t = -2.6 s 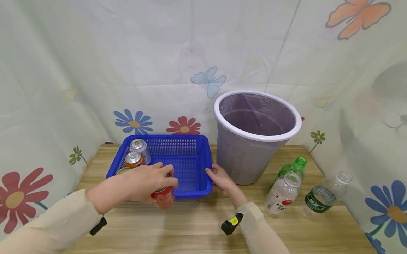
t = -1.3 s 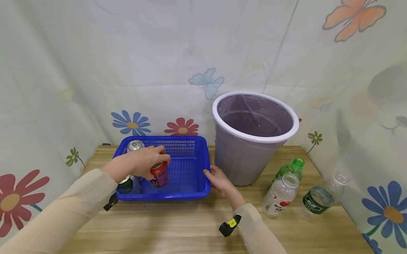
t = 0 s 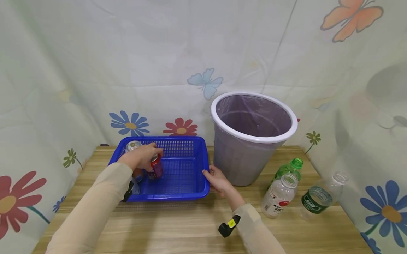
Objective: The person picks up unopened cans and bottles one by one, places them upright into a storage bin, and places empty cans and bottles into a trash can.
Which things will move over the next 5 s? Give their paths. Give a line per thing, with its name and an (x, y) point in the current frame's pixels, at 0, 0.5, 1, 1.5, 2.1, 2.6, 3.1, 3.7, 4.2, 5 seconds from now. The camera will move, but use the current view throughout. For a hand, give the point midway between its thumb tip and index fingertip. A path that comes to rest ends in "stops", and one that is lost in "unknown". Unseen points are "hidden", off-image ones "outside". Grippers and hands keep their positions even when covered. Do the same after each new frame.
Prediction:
red drink can: (156, 167) (154, 164) (153, 163) (154, 161) (154, 159) (154, 157) (155, 156) (156, 156) (154, 158) (152, 160)
left hand: (162, 163) (161, 159) (162, 160) (162, 158) (162, 155) (163, 152) (163, 150) stops

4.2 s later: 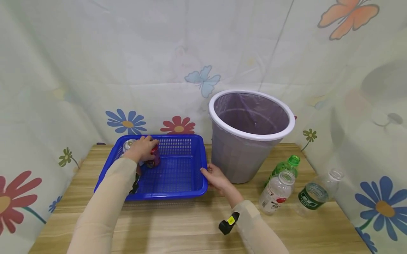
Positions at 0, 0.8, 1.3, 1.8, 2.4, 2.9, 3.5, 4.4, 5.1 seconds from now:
left hand: (162, 148) (163, 148) (169, 148) (178, 147) (184, 136) (191, 131) (202, 123) (207, 111) (215, 108)
right hand: (204, 169) (206, 168) (210, 171) (211, 173) (215, 179) (220, 185) (230, 187) (254, 179) (284, 173)

